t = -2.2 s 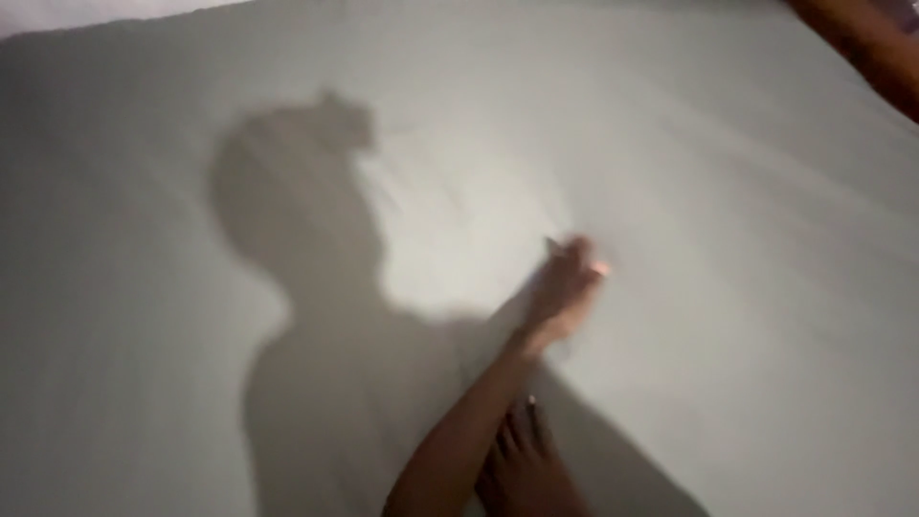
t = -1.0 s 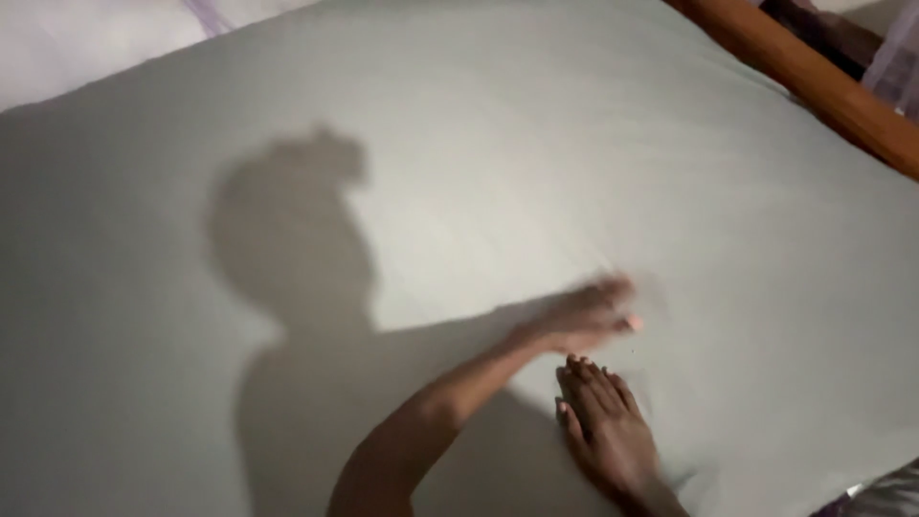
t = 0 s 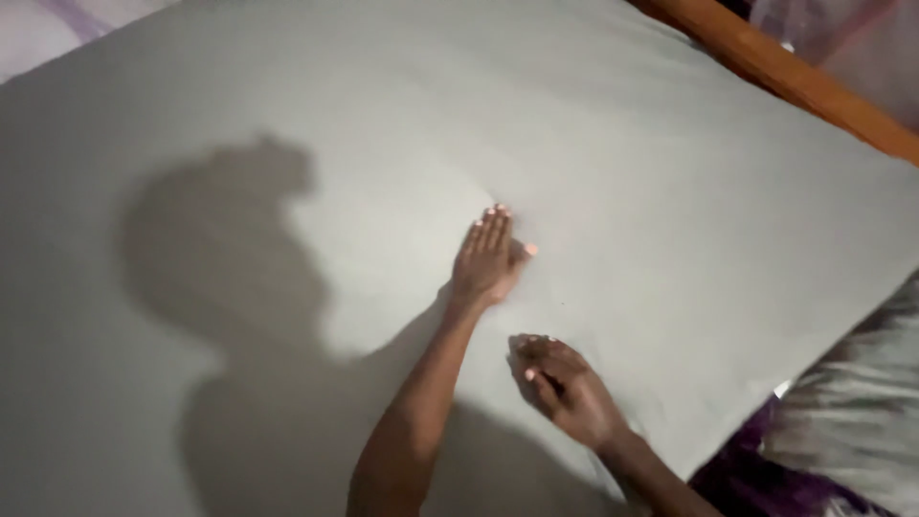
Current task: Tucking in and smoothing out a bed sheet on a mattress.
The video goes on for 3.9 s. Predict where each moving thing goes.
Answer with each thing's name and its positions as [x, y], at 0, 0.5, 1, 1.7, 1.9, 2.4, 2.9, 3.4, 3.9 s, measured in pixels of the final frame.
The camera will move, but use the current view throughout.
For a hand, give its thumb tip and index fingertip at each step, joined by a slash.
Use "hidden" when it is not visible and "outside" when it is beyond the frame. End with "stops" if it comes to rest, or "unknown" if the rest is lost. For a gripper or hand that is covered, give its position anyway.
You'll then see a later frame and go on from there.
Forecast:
grey bed sheet: [345, 266] [374, 255] [389, 256] [393, 244] [383, 239] [376, 261] [372, 262] [367, 253] [399, 263]
left hand: [520, 234]/[500, 204] [512, 238]/[504, 225] [585, 301]/[598, 288] [625, 272]/[612, 270] [635, 248]/[593, 216] [587, 222]/[580, 199] [640, 380]/[669, 344] [602, 287]/[604, 258] [607, 219]/[575, 182]
right hand: [532, 371]/[526, 351] [585, 442]/[578, 434] [563, 447]/[572, 452] [741, 367]/[709, 367] [615, 415]/[600, 378] [572, 447]/[569, 403] [587, 450]/[585, 406] [574, 442]/[572, 399] [578, 433]/[579, 391]

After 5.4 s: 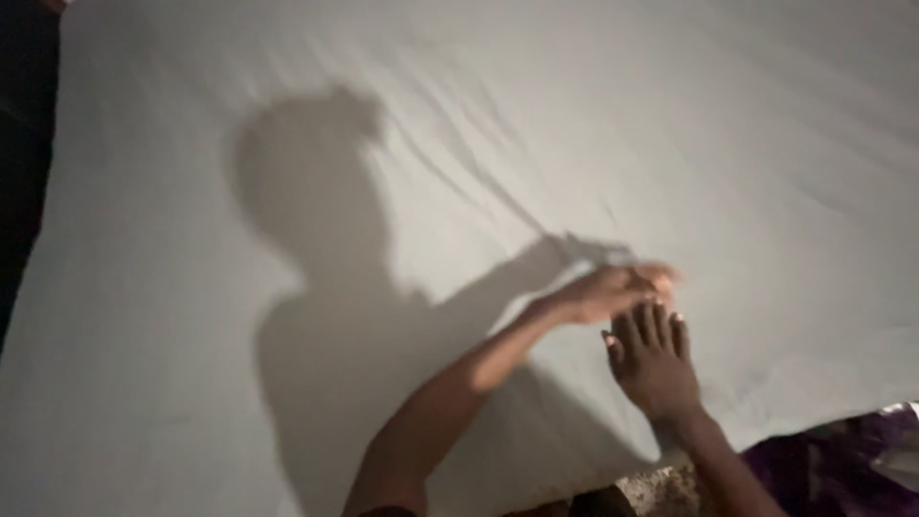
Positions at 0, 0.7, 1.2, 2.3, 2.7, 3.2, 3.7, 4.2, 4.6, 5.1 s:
grey bed sheet: [474, 230] [471, 185] [466, 183] [485, 220] [487, 222] [463, 223] [458, 217] [481, 197] [481, 197] [628, 97]
left hand: [658, 293]/[676, 277] [777, 424]/[756, 405] [718, 412]/[736, 331] [603, 301]/[540, 272] [622, 296]/[572, 261] [664, 286]/[646, 251] [552, 275]/[544, 265] [615, 272]/[580, 254] [746, 280]/[714, 276] outside
right hand: [612, 347]/[630, 305] [807, 281]/[797, 280] [764, 307]/[757, 291] [787, 300]/[789, 264] [678, 306]/[706, 269] [676, 301]/[708, 268] [677, 304]/[710, 272] [679, 303]/[691, 271] [717, 320]/[710, 299] outside

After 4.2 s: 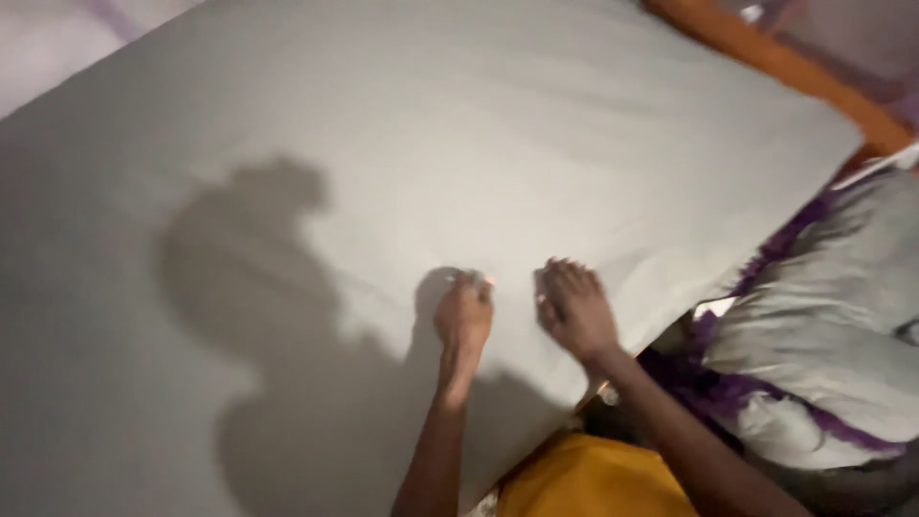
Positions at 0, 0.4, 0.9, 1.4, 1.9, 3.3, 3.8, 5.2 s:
grey bed sheet: [359, 244] [359, 244] [463, 139] [507, 111] [508, 106] [506, 131] [492, 126] [503, 113]
left hand: [491, 285]/[460, 276] [578, 267]/[561, 270] [750, 248]/[711, 178] [754, 210]/[723, 149] [744, 214]/[719, 149] [719, 259]/[741, 225] [731, 253]/[745, 224] [757, 195]/[771, 144]
right hand: [545, 298]/[548, 270] [570, 304]/[562, 289] [743, 165]/[793, 126] [775, 124]/[825, 140] [789, 125]/[788, 130] [753, 154]/[758, 186] [750, 158]/[750, 186] [764, 149]/[788, 145]

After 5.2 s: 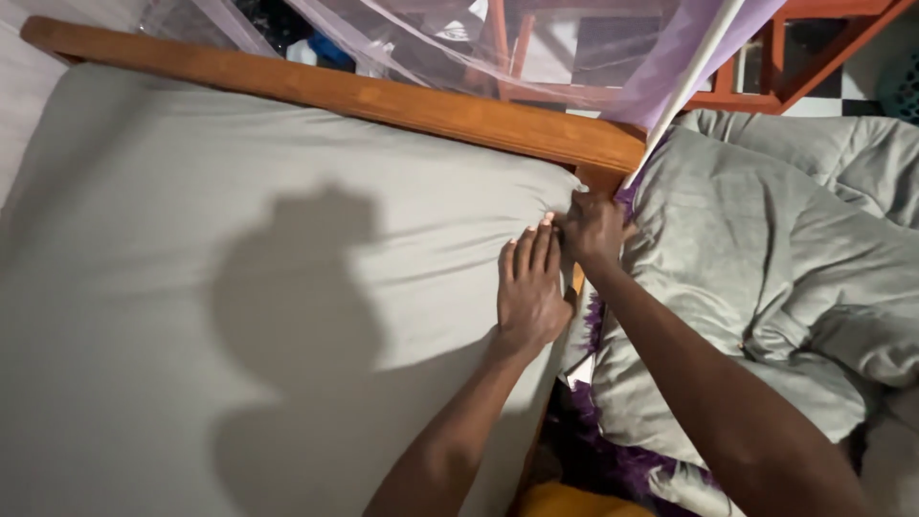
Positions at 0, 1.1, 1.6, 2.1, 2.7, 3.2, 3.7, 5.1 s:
grey bed sheet: [258, 316] [236, 365] [225, 362] [209, 374] [203, 369] [201, 309] [202, 266] [203, 254]
left hand: [564, 287]/[549, 231] [566, 311]/[560, 250] [566, 307]/[548, 259] [488, 256]/[465, 228] [424, 210]/[397, 191] [345, 111]/[315, 90] [299, 93]/[300, 90] [337, 87]/[330, 82]
right hand: [552, 213]/[571, 196] [567, 241]/[581, 214] [560, 250]/[562, 215] [510, 192]/[518, 150] [506, 194]/[511, 153] [493, 175]/[477, 143] [479, 152]/[465, 134] [374, 131]/[377, 98]

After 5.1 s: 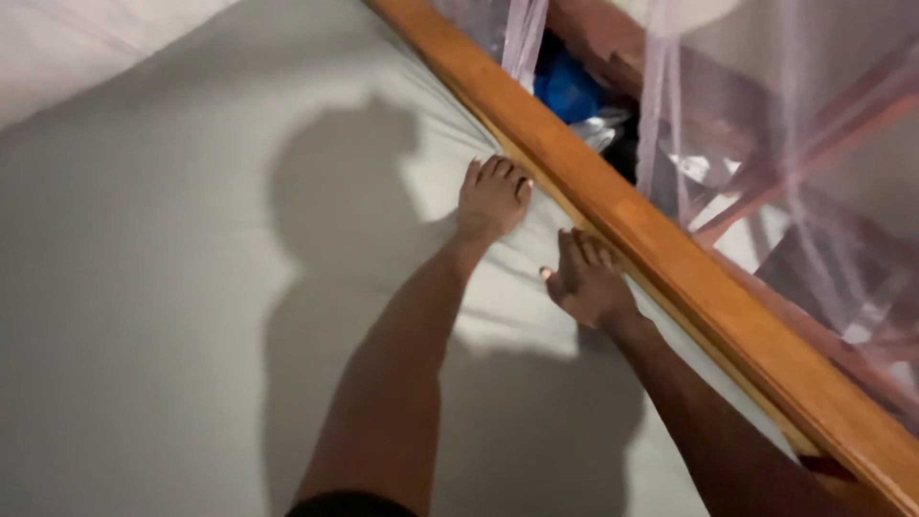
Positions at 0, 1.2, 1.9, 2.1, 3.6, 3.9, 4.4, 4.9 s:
grey bed sheet: [287, 287] outside outside outside outside outside outside outside
left hand: [528, 191]/[520, 177] outside outside outside outside outside outside outside
right hand: [549, 273]/[568, 234] outside outside outside outside outside outside outside

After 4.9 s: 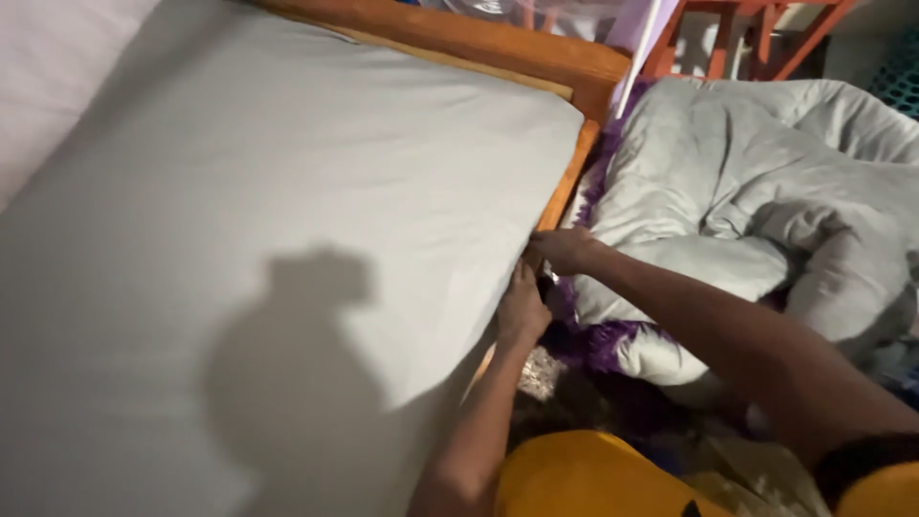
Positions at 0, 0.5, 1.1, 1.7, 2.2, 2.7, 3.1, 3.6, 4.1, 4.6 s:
grey bed sheet: [251, 266] [256, 269] [240, 287] [238, 305] [236, 316] [240, 301] [230, 315] [220, 341] [213, 325] [205, 332]
left hand: [540, 305]/[520, 259] [542, 292]/[525, 254] [546, 357]/[512, 306] [547, 355]/[508, 310] [537, 322]/[495, 281] [527, 300]/[494, 267] [522, 283]/[499, 262] [497, 331]/[476, 297] [484, 366]/[459, 321] [461, 332]/[464, 307]
right hand: [552, 262]/[527, 247] [534, 258]/[533, 234] [552, 309]/[524, 290] [539, 288]/[531, 283] [540, 292]/[515, 262] [518, 274]/[506, 269] [525, 275]/[513, 264] [508, 292]/[505, 279] [495, 313]/[483, 303] [488, 311]/[483, 309]

